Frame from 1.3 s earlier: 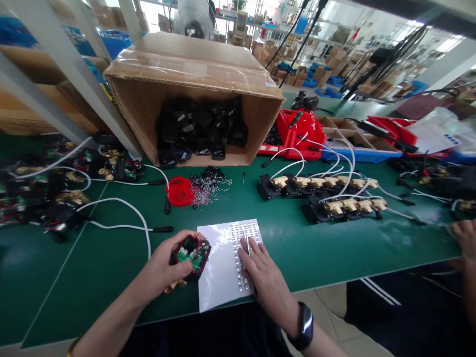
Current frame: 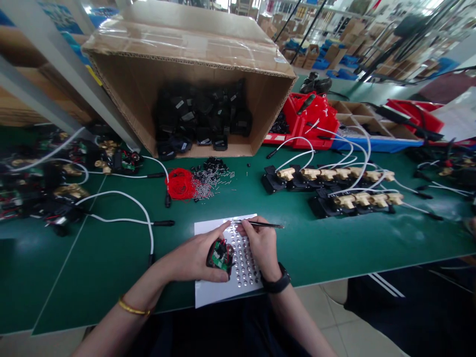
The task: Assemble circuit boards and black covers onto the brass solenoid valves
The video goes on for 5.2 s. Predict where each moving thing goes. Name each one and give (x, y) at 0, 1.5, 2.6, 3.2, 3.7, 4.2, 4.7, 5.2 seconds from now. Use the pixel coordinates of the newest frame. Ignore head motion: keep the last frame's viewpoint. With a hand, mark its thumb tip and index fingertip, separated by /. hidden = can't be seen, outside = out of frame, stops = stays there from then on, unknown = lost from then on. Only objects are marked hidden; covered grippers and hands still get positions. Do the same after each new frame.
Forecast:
brass solenoid valve with circuit board and white cable: (221, 256) (197, 234) (196, 235) (196, 234) (196, 234) (195, 234) (196, 232) (199, 230)
black tweezers: (262, 224) (235, 234) (234, 234) (235, 234) (235, 232) (234, 230) (270, 172) (249, 157)
left hand: (228, 282)/(230, 223) (211, 251)/(194, 218) (211, 251)/(193, 217) (210, 250)/(193, 216) (207, 249)/(189, 212) (205, 250)/(185, 227) (203, 246)/(197, 232) (207, 242)/(186, 213)
right hand: (243, 219)/(244, 223) (221, 232)/(224, 232) (214, 233)/(217, 232) (214, 233)/(217, 231) (214, 231)/(216, 230) (215, 228)/(218, 228) (250, 169)/(242, 167) (234, 167)/(235, 176)

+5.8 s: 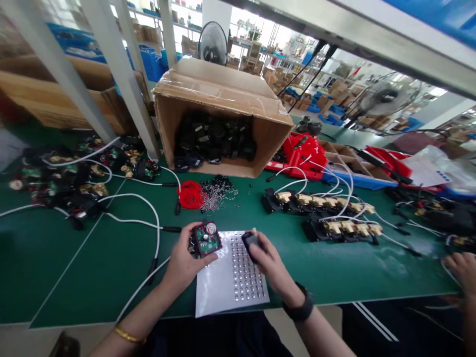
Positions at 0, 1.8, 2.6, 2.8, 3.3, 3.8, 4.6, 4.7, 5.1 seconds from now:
brass solenoid valve with circuit board and white cable: (206, 239) (229, 230) (223, 245) stops
black plastic cover: (251, 244) (230, 242) (221, 252) stops
black tweezers: hidden hidden (243, 199) (237, 197) (246, 220) (241, 241) (244, 233) (245, 231) (248, 225)
right hand: (248, 246)/(245, 233) (235, 249)/(232, 230) (241, 207)/(241, 203) (238, 204)/(236, 203) (238, 230)/(236, 229) (244, 244)/(230, 239) (232, 200)/(230, 203) (235, 199)/(232, 201) (231, 238)/(236, 238)

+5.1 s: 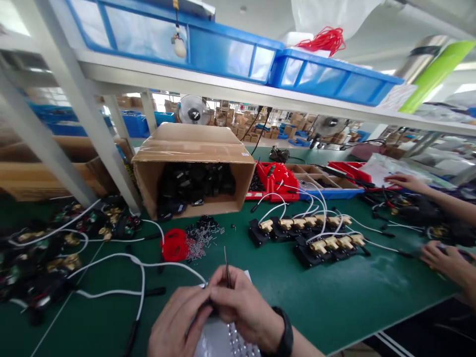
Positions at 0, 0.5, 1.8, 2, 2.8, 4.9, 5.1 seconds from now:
brass solenoid valve with circuit board and white cable: (214, 301) (213, 299) (213, 296) (213, 297) (220, 296) (270, 251) (270, 251)
brass solenoid valve with circuit board and white cable: (51, 288) (51, 288) (51, 288) (51, 288) hidden outside outside
black tweezers: (227, 270) (235, 221) (239, 327) (239, 325) hidden hidden hidden
left hand: (198, 316)/(206, 300) (181, 316)/(179, 320) (207, 316)/(202, 322) (207, 315)/(201, 323) (189, 236)/(193, 228) outside (18, 341)/(91, 284)
right hand: (210, 290)/(218, 288) (237, 230)/(236, 228) (235, 322)/(228, 323) (236, 322)/(229, 321) (220, 317)/(222, 282) unknown

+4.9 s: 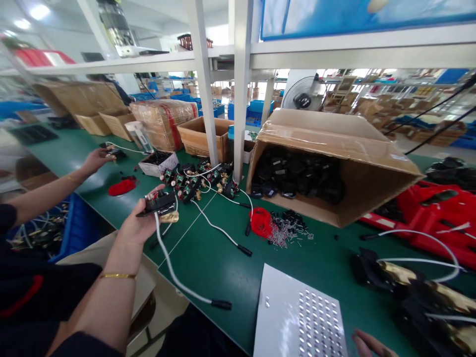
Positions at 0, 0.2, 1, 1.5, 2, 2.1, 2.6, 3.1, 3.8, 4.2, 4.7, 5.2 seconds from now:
brass solenoid valve with circuit board and white cable: (161, 206) (203, 240) (274, 276) (298, 315) (305, 318) (305, 319) (303, 303) (281, 274) (282, 275) (282, 273) (286, 270) (279, 263)
black tweezers: hidden hidden hidden (368, 346) (350, 324) (350, 323) (352, 324) (324, 297) (327, 301) (327, 300) (326, 294) (286, 193)
left hand: (152, 194)/(159, 190) (204, 224)/(223, 215) (269, 296)/(261, 255) (298, 346)/(300, 310) (309, 347)/(310, 295) (310, 346)/(310, 295) (298, 337)/(300, 286) (284, 300)/(273, 256) (284, 300)/(274, 255) (284, 297)/(275, 255) (282, 293)/(280, 265) (274, 281)/(271, 255)

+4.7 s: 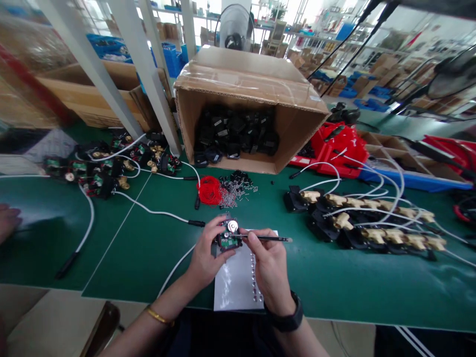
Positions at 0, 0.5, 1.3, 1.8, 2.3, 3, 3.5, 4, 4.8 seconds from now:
brass solenoid valve with circuit board and white cable: (229, 236) (226, 233) (227, 237) (231, 239) (243, 252) (245, 254) (244, 254) (228, 243) (229, 242)
black plastic cover: hidden hidden (265, 254) (273, 250) (249, 248) (250, 252) (246, 252) (234, 241) (232, 240)
black tweezers: (265, 238) (228, 156) (276, 236) (277, 233) hidden hidden hidden (251, 245) (249, 247)
left hand: (232, 252)/(226, 231) (225, 244)/(219, 222) (230, 247)/(226, 221) (235, 251)/(225, 223) (247, 265)/(247, 239) (252, 271)/(244, 235) (255, 275)/(243, 231) (233, 262)/(226, 223) (227, 225)/(233, 224)
right hand: (249, 238)/(250, 238) (234, 156)/(233, 156) (266, 246)/(271, 231) (275, 243)/(265, 232) (256, 248)/(250, 234) (258, 249)/(249, 237) (254, 248)/(246, 237) (233, 252)/(233, 243) (226, 252)/(234, 236)

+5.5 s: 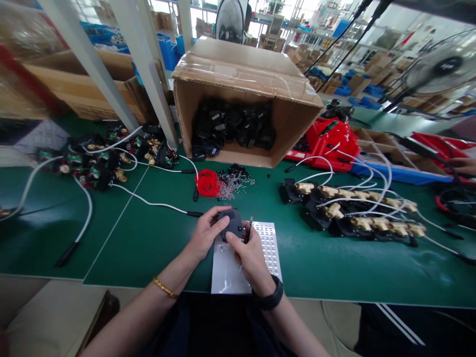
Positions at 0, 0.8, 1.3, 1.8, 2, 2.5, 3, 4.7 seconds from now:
brass solenoid valve with circuit board and white cable: (229, 227) (222, 233) (224, 229) (229, 226) (230, 224) (235, 228) (249, 224) (249, 234)
black plastic cover: (232, 225) (222, 233) (224, 230) (231, 226) (232, 224) (237, 227) (257, 230) (250, 243)
black tweezers: (248, 231) hidden hidden (248, 231) (248, 232) (254, 236) (276, 235) (265, 178)
left hand: (228, 218)/(231, 210) (215, 225)/(219, 216) (218, 223)/(223, 214) (225, 215)/(227, 211) (226, 209)/(230, 210) (232, 213)/(237, 212) (209, 230)/(205, 210) (213, 212)/(205, 204)
right hand: (227, 234)/(233, 225) (213, 251)/(228, 222) unknown

